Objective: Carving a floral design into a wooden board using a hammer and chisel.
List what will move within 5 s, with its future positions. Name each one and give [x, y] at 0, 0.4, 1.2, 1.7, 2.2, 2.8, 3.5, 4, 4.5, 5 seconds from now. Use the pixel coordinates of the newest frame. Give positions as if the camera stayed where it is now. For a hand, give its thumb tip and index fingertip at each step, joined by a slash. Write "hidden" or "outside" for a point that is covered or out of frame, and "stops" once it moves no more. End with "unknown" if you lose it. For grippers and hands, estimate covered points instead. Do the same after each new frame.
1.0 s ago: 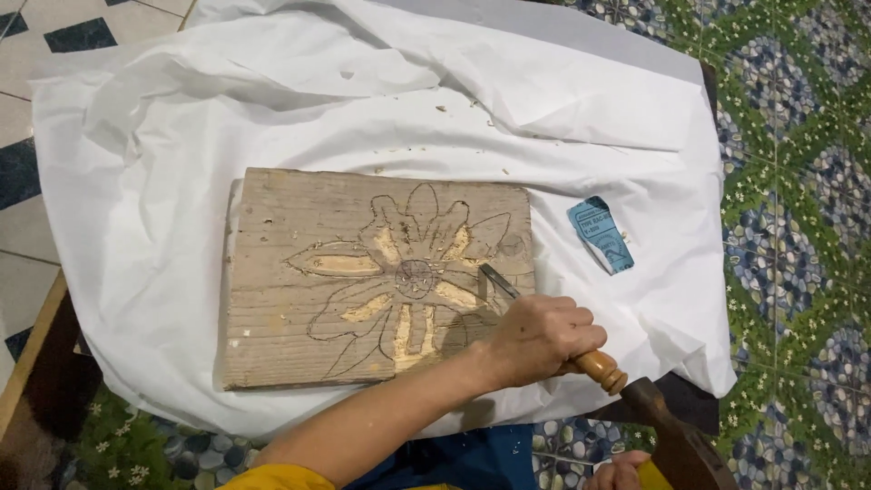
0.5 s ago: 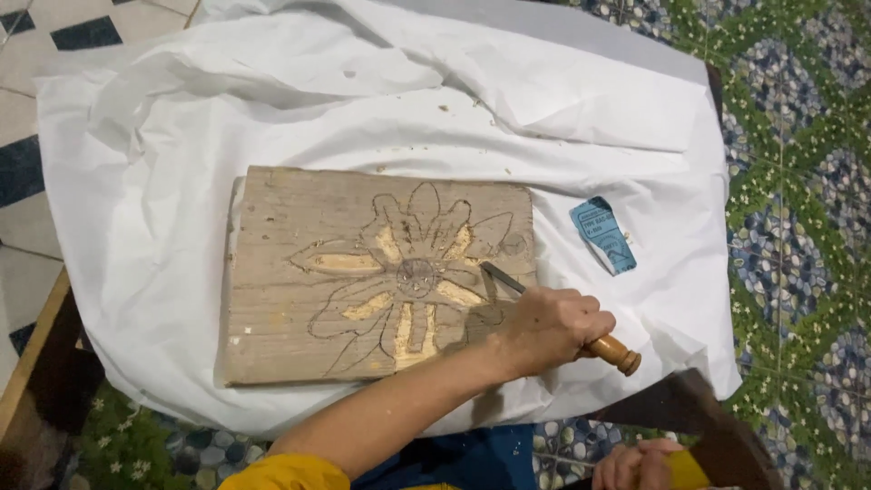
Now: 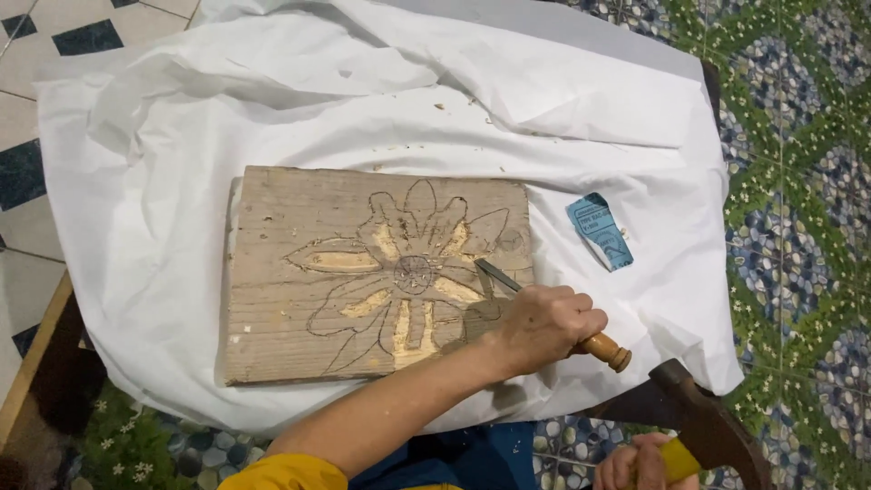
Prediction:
wooden-handled chisel: [553, 312] [549, 310] [554, 302] [540, 304] [541, 296] [527, 278] [560, 295] [549, 286] [553, 289] [533, 198]
yellow-handled claw hammer: [691, 441] [682, 435] [673, 425] [675, 426] [674, 426] [675, 427] [670, 421] [662, 393] [658, 405] [660, 403]
left hand: [603, 323]/[576, 331] [593, 322]/[577, 328] [596, 322]/[581, 318] [582, 321]/[566, 326] [585, 308]/[568, 313] [574, 277]/[557, 290] [600, 302]/[587, 309] [584, 289]/[577, 297] [591, 288]/[580, 301] [579, 200]/[589, 175]
right hand: [650, 444]/[643, 446] [645, 432]/[628, 435] [635, 433]/[623, 421] [636, 427]/[628, 420] [636, 428]/[625, 421] [638, 430]/[629, 421] [636, 426]/[624, 415] [628, 396]/[618, 391] [628, 409]/[615, 403] [628, 406]/[616, 399]

